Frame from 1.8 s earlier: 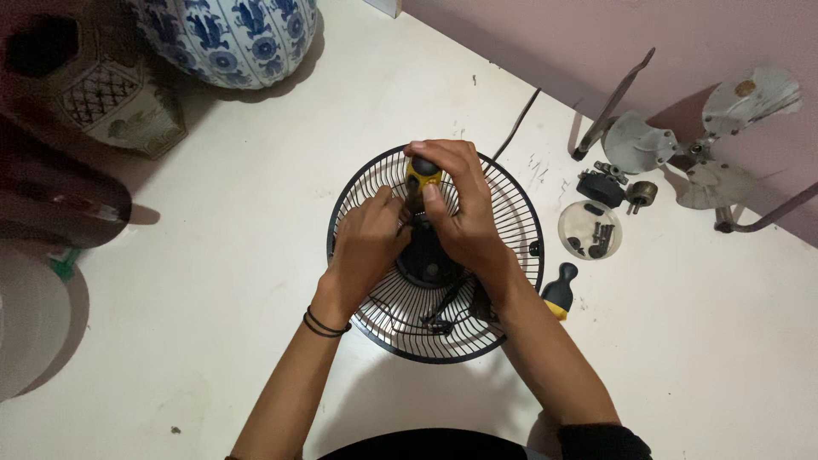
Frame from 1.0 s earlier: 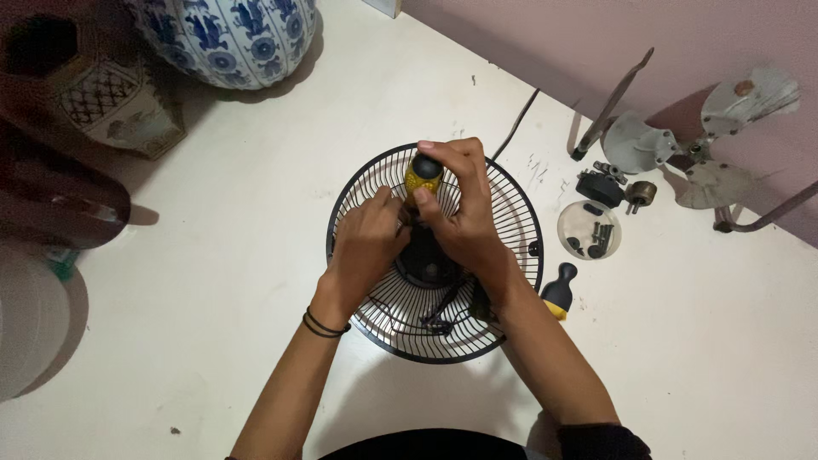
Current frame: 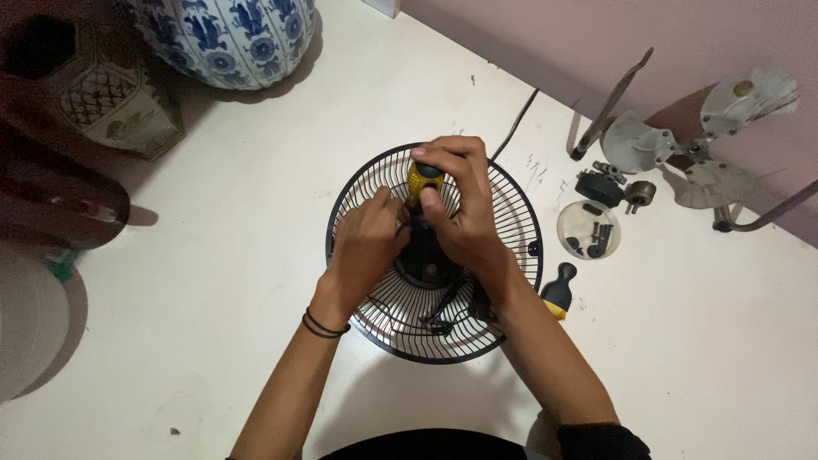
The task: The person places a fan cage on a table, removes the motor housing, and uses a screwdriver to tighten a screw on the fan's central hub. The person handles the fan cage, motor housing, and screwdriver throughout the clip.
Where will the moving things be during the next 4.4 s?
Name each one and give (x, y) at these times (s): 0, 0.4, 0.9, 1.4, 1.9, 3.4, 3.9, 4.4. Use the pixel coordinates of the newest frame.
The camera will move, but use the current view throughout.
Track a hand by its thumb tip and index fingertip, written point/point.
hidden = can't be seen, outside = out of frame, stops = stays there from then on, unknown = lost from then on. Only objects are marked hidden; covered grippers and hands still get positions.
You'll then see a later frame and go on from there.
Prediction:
right hand: (421, 189)/(418, 154) (416, 187)/(427, 141) (408, 195)/(415, 158) (411, 193)/(424, 155) (413, 194)/(420, 159) (406, 199)/(415, 164) (411, 192)/(414, 157) (423, 194)/(414, 155)

